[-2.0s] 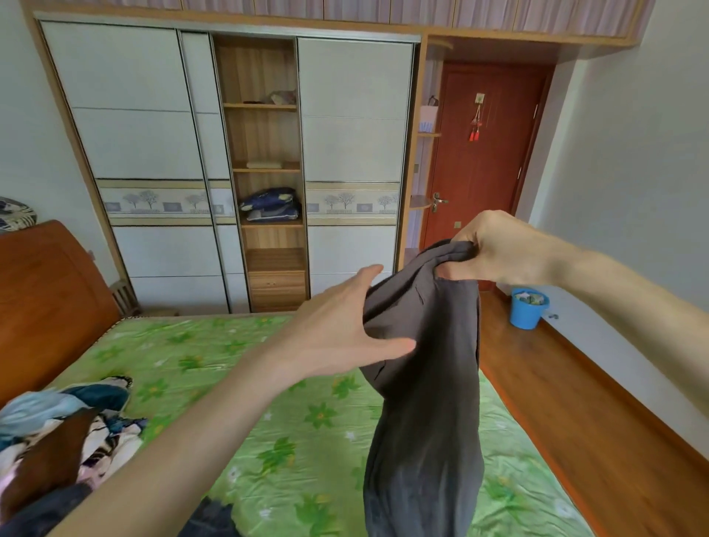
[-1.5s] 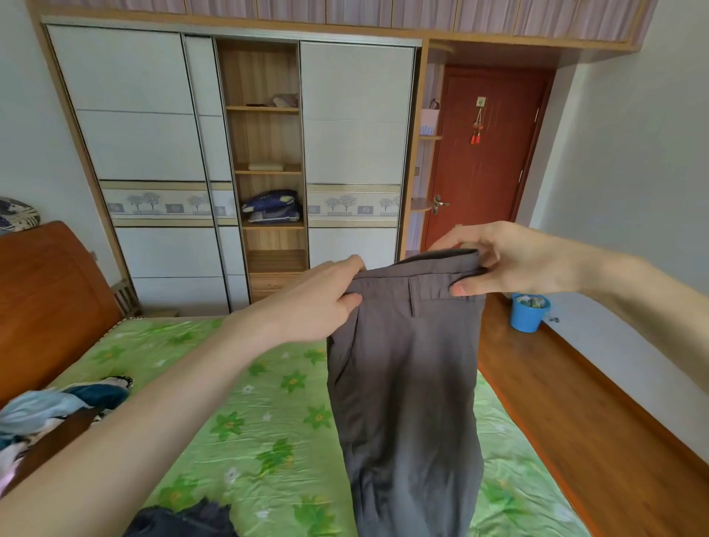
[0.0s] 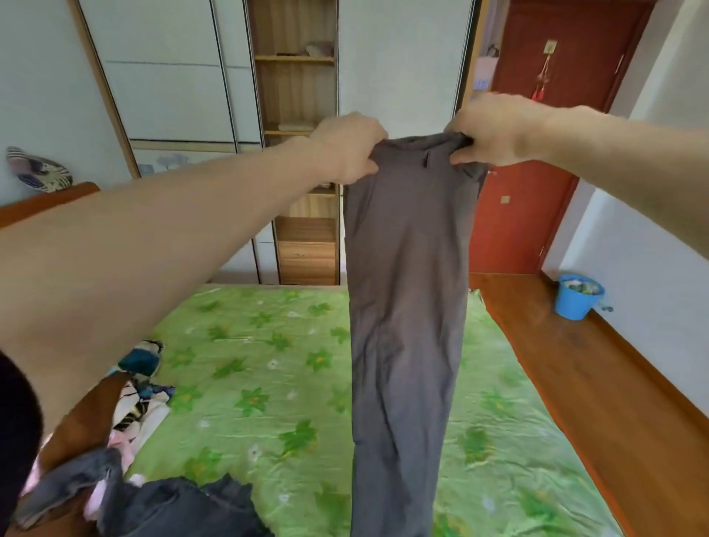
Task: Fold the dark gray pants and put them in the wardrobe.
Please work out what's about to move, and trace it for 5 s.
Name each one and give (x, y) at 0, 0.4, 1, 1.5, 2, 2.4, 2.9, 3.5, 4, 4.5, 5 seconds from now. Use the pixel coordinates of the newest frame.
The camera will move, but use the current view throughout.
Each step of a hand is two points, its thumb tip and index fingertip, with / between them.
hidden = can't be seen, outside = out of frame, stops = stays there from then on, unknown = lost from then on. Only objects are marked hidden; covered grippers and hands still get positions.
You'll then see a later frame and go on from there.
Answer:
dark gray pants: (403, 338) (396, 212) (393, 427) (390, 515) (389, 535) outside outside outside outside outside outside
left hand: (374, 169)/(369, 156) (367, 80)/(364, 66) (348, 467)/(354, 469) outside outside outside outside outside outside outside outside
right hand: (451, 159)/(463, 153) (464, 85)/(481, 81) (437, 478)/(432, 473) outside outside outside outside outside outside outside outside

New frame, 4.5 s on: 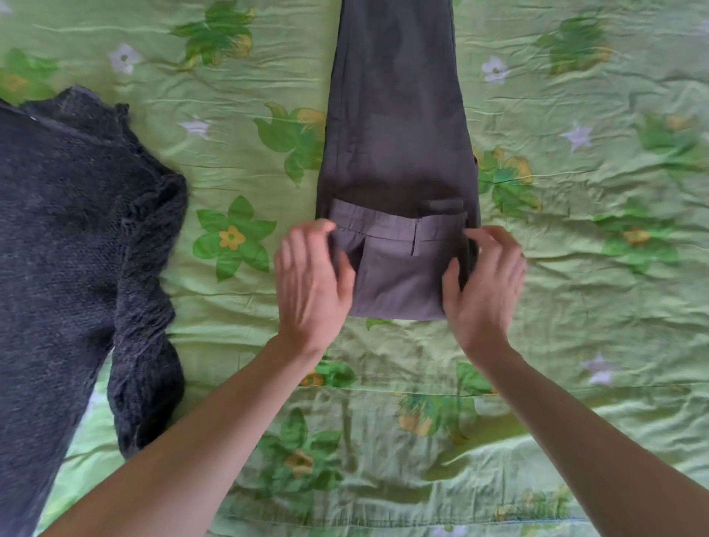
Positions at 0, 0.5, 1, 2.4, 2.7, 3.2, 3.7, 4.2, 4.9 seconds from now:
dark gray pants: (399, 183) (398, 175) (398, 170) (408, 213) (406, 213) (405, 206) (405, 204) (414, 269) (406, 238)
left hand: (340, 250)/(329, 230) (374, 317)/(368, 234) (339, 296)/(372, 235) (356, 268)/(354, 251) (353, 266)/(317, 237) (381, 327)/(376, 252) (346, 311)/(376, 254) (359, 328)/(342, 318) (341, 256)/(327, 231)
right hand: (452, 259)/(468, 235) (406, 287)/(426, 231) (459, 299)/(444, 258) (483, 258)/(483, 278) (463, 266)/(481, 225) (431, 307)/(446, 243) (455, 320)/(454, 272) (508, 349)/(535, 344) (475, 242)/(495, 229)

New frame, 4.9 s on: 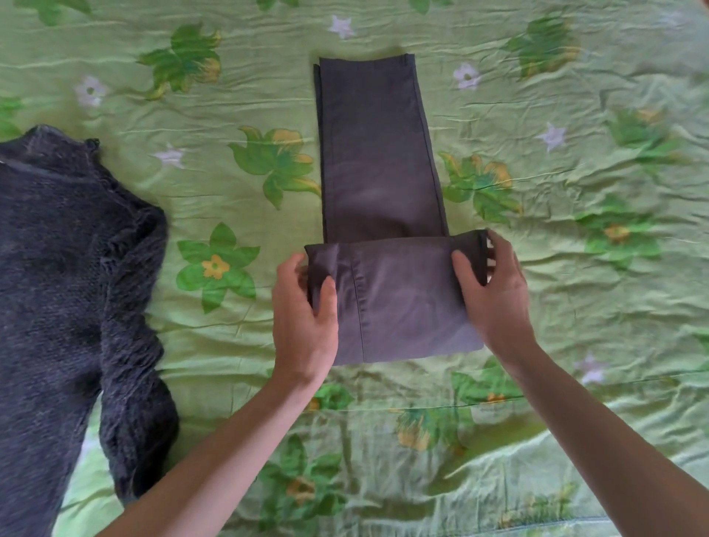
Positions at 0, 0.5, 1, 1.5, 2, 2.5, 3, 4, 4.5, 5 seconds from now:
dark gray pants: (390, 255) (388, 250) (389, 257) (394, 295) (384, 260) (381, 258) (398, 283) (383, 246) (380, 260) (453, 253)
left hand: (326, 280)/(310, 255) (371, 318)/(368, 273) (354, 358)/(364, 287) (345, 331)/(332, 312) (338, 276)/(316, 250) (343, 339)/(350, 270) (339, 313)/(331, 261) (354, 243)/(325, 244) (338, 266)/(326, 252) (348, 234)/(307, 190)
right hand: (459, 253)/(479, 238) (424, 290)/(446, 240) (442, 356)/(436, 278) (483, 337)/(478, 306) (438, 284)/(463, 253) (432, 328)/(438, 258) (466, 329)/(470, 282) (416, 265)/(459, 229) (407, 247)/(421, 236) (574, 185)/(534, 179)

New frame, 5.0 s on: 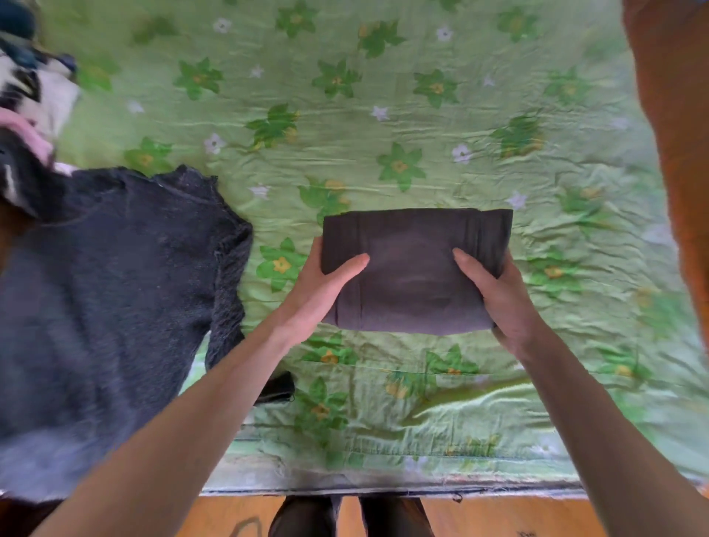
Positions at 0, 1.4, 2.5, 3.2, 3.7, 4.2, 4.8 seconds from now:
dark gray pants: (413, 270) hidden hidden hidden outside outside outside

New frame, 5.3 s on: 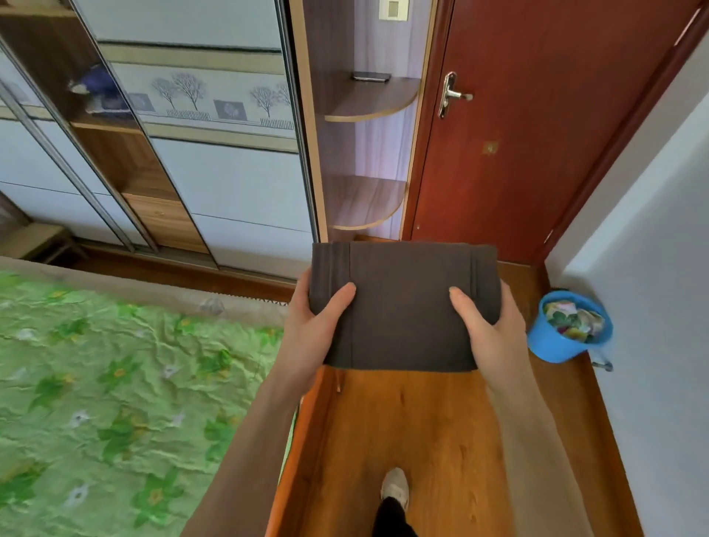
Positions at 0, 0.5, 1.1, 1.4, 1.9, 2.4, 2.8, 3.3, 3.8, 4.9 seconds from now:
dark gray pants: (402, 307) (389, 176) (322, 105) (276, 105) (215, 101) (181, 101) (111, 97) (66, 99) (15, 68) outside
left hand: (351, 282)/(331, 263) (350, 162)/(332, 156) (293, 94)/(276, 97) (249, 98)/(232, 102) (189, 103)/(169, 106) (157, 101)/(136, 104) (80, 98)/(54, 110) (32, 97)/(10, 112) outside outside
right hand: (459, 287)/(482, 268) (424, 156)/(436, 146) (344, 86)/(351, 79) (293, 88)/(295, 78) (223, 79)/(220, 73) (187, 81)/(184, 76) (117, 75)/(116, 70) (72, 76)/(78, 72) (29, 54)/(31, 42) outside

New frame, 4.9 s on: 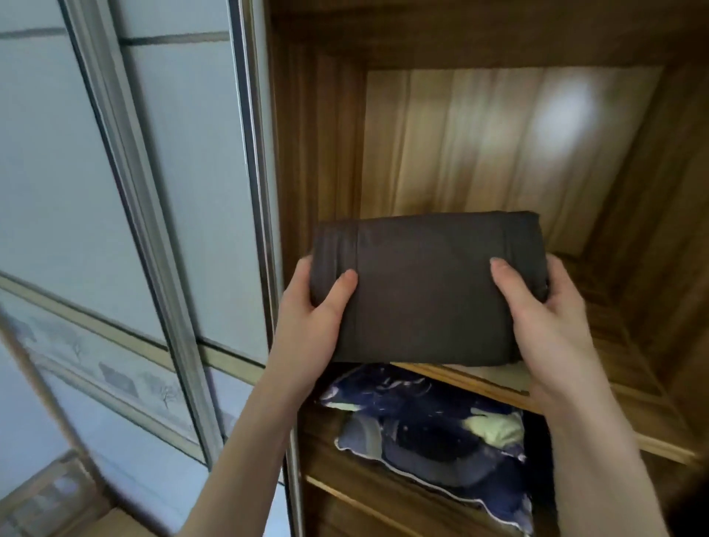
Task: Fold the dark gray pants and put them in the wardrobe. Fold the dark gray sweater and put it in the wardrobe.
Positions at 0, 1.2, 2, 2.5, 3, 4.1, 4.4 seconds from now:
dark gray pants: (427, 289) (445, 299) (562, 334) hidden hidden hidden hidden
left hand: (349, 271)/(345, 257) (422, 273)/(423, 254) outside unknown
right hand: (498, 257)/(510, 240) (470, 287)/(487, 272) unknown

